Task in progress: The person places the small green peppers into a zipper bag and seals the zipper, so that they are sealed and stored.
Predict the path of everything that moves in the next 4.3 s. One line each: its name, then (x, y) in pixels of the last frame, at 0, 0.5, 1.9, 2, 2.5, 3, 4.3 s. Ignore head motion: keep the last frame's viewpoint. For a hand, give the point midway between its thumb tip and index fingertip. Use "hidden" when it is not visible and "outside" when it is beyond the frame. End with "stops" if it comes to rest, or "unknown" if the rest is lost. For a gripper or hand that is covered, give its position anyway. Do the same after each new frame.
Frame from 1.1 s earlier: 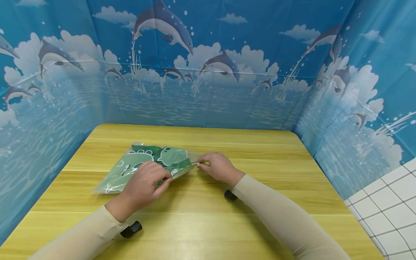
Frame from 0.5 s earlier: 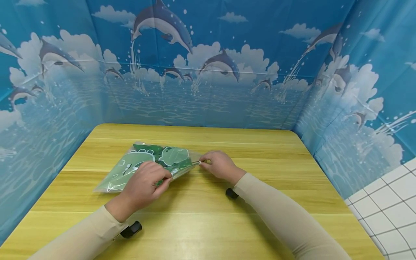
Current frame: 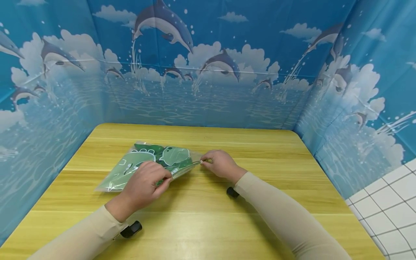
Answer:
right hand: (207, 164) (208, 162) (212, 163) (212, 163) (213, 163) (216, 161) (219, 159)

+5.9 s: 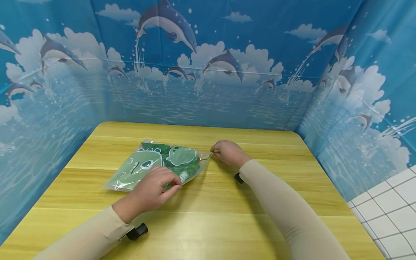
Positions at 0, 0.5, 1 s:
left hand: (186, 188) (189, 187) (196, 187)
right hand: (218, 154) (222, 149) (228, 146)

